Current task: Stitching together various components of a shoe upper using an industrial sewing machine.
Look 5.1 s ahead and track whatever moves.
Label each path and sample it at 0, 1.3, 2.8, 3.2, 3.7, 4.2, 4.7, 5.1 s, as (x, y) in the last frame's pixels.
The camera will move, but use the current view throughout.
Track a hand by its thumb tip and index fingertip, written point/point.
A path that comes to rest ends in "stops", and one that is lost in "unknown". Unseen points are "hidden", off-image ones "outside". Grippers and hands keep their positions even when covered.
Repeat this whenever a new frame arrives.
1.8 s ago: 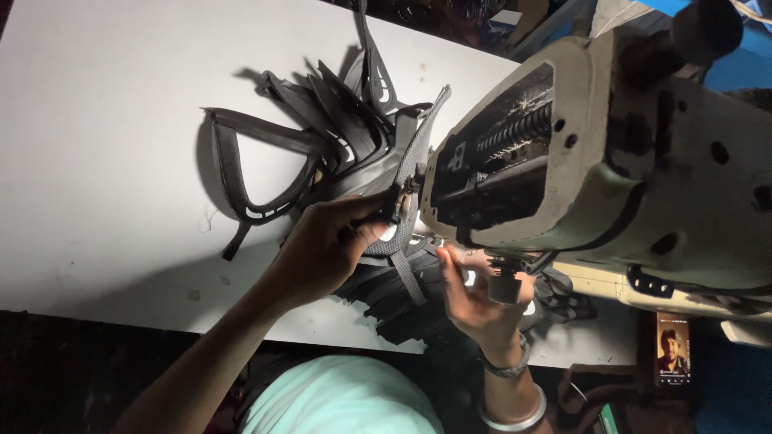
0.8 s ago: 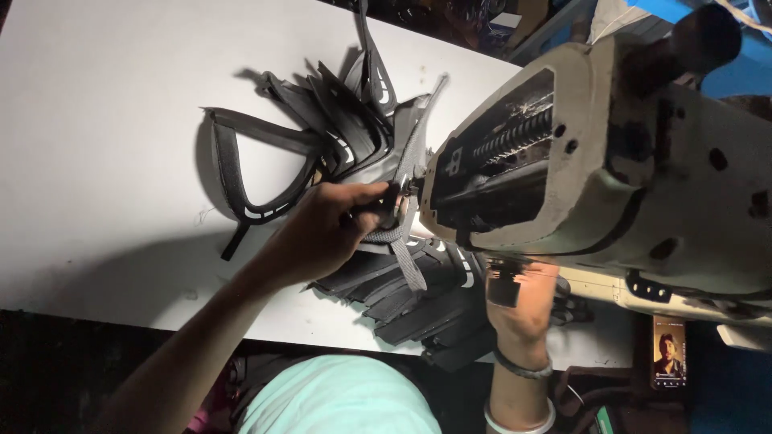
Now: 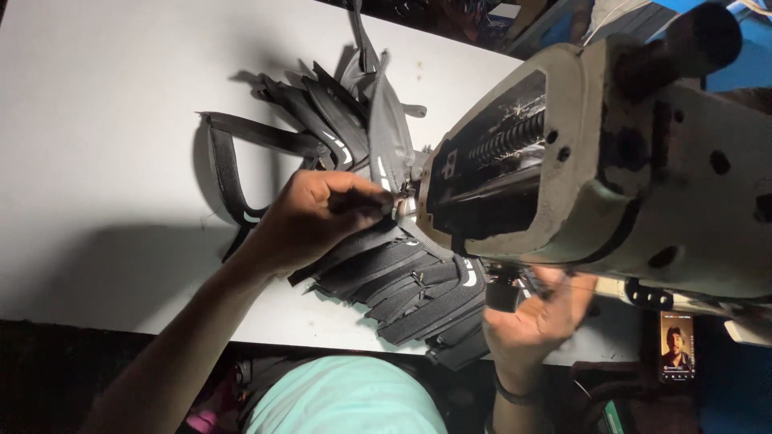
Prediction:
black V-shaped shoe strap with white marks: (393, 219) (390, 228) (399, 210) (388, 213) (382, 223) (388, 220) (378, 186) (367, 165)
left hand: (381, 210)/(384, 207) (371, 234)/(381, 222) (386, 229)/(385, 201) (372, 219)/(383, 209) (369, 241)/(381, 223) (379, 245)/(380, 215) (365, 306)/(365, 255) (372, 265)/(369, 225)

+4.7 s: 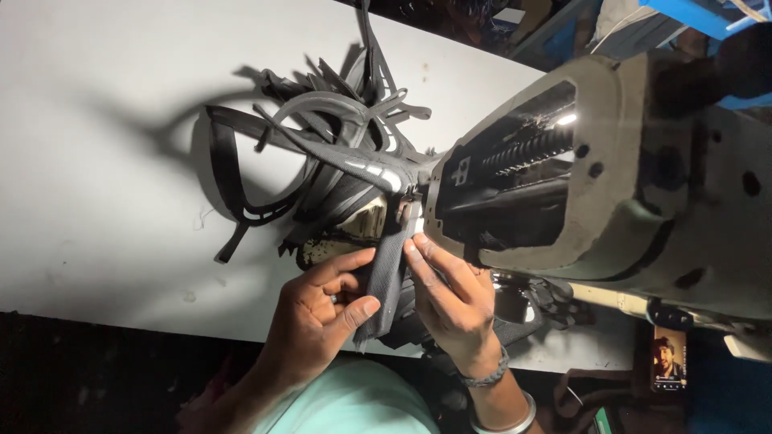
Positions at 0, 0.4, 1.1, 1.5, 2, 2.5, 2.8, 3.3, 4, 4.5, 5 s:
black V-shaped shoe strap with white marks: (398, 181) (386, 159) (369, 115) (332, 35) stops
black V-shaped shoe strap with white marks: hidden hidden (473, 347) (477, 351) (388, 324) (369, 317) (366, 306) (389, 263) (399, 225) stops
bunch of stitched black straps: (314, 137) (314, 137) (291, 106) (266, 57) stops
left hand: (372, 303)/(373, 252) (381, 262)/(377, 221) (310, 183)/(325, 165) (415, 325)/(402, 283) (383, 264)/(388, 242) (388, 236)/(391, 212) (384, 248)/(388, 215) (383, 247)/(380, 230) (378, 208)/(384, 199) (373, 212)/(389, 198) (376, 212)/(392, 196)
right hand: (425, 264)/(409, 242) (422, 262)/(410, 244) (493, 283)/(509, 281) (440, 323)/(481, 328) (389, 305)/(406, 263) (371, 322)/(399, 273) (362, 329)/(392, 274) (392, 285)/(404, 247) (408, 259)/(408, 238) (409, 244)/(411, 226) (412, 246)/(412, 221)

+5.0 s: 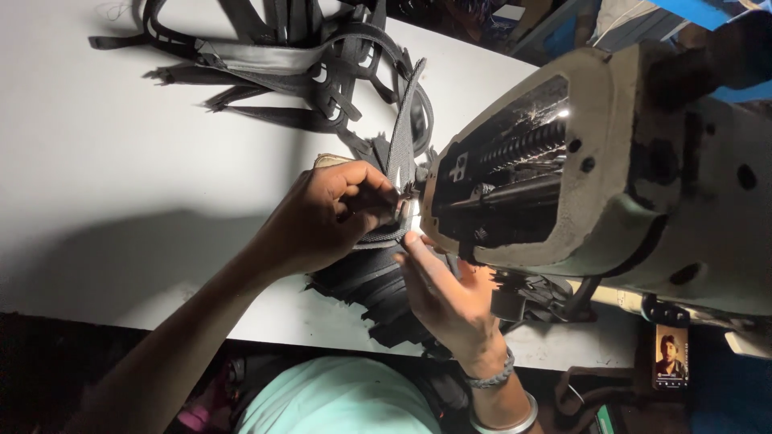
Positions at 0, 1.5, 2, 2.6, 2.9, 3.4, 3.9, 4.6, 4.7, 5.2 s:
black V-shaped shoe strap with white marks: (399, 231) (392, 215) (391, 214) (381, 227) (380, 232) (386, 223) (387, 166) (388, 157) stops
black V-shaped shoe strap with white marks: hidden hidden hidden hidden hidden hidden hidden (453, 269) (445, 289) (367, 348)
left hand: (374, 219)/(390, 202) (373, 225)/(380, 211) (383, 232)/(383, 212) (372, 218)/(382, 199) (371, 231)/(377, 214) (378, 246)/(373, 210) (368, 283)/(367, 234) (365, 215)/(364, 195) (374, 253)/(364, 238) (380, 242)/(381, 226)
right hand: (409, 253)/(409, 230) (442, 274)/(423, 229) (456, 258)/(460, 245) (633, 335)/(704, 345) (690, 368)/(751, 358) (377, 298)/(396, 258) (373, 309)/(383, 284) (446, 258)/(455, 249) (434, 279)/(453, 269) (378, 317)/(398, 266)

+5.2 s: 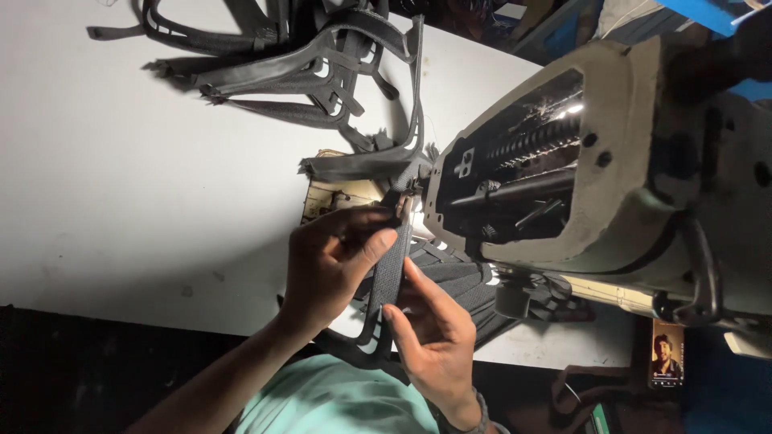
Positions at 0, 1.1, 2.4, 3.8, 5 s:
black V-shaped shoe strap with white marks: (375, 344) (390, 255) (403, 209) (395, 193) (379, 113)
left hand: (387, 237)/(388, 221) (380, 232)/(381, 218) (386, 224)/(388, 202) (375, 251)/(368, 209) (393, 268)/(379, 248)
right hand: (385, 312)/(405, 261) (393, 277)/(410, 237) (544, 282)/(561, 284) (370, 301)/(389, 260) (395, 303)/(417, 274)

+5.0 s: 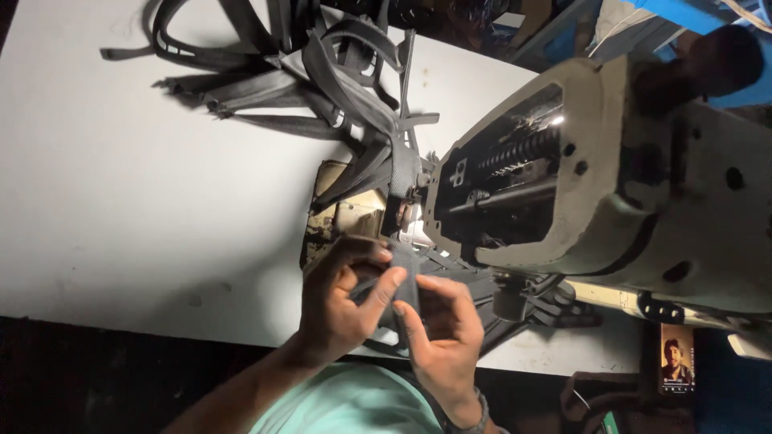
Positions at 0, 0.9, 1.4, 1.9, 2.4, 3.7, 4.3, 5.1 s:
black V-shaped shoe strap with white marks: (402, 338) (369, 304) (396, 231) (408, 205) (413, 218) (395, 218) (396, 217) (398, 173)
left hand: (399, 272)/(386, 252) (381, 262)/(379, 250) (382, 225)/(380, 199) (391, 206)/(396, 200) (380, 217)/(391, 203) (383, 215)/(393, 199) (372, 220)/(390, 201) (375, 281)/(376, 239)
right hand: (401, 307)/(422, 278) (373, 308)/(397, 263) (409, 267)/(410, 240) (453, 275)/(427, 219) (457, 272)/(428, 224) (657, 338)/(735, 348) (680, 352)/(720, 343) (379, 307)/(392, 281)

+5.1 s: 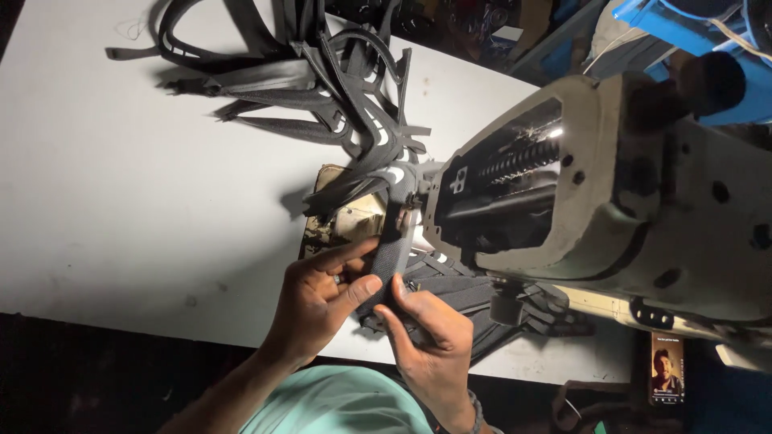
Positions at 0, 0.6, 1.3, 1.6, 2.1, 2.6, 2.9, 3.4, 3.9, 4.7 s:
black V-shaped shoe strap with white marks: (399, 178) (411, 145) (391, 174) (391, 174) (391, 174) (391, 174) hidden hidden hidden hidden
black V-shaped shoe strap with white marks: hidden hidden (383, 354) (377, 337) (370, 307) (393, 257) (407, 224) (403, 213) (404, 212) (395, 214)
left hand: (373, 284)/(375, 242) (394, 208)/(393, 163) (388, 259)/(384, 240) (387, 241)/(388, 227) (384, 260)/(384, 246) (384, 248)/(380, 240) (394, 203)/(392, 196) (380, 219)/(387, 208) (378, 222)/(391, 202) (384, 218)/(389, 208)
right hand: (377, 309)/(391, 283) (515, 266)/(521, 255) (390, 317)/(411, 272) (379, 302)/(405, 253) (367, 320)/(396, 269) (399, 271)/(408, 242) (416, 259)/(418, 230) (456, 277)/(428, 222) (602, 291)/(634, 301) (676, 343)/(691, 330)

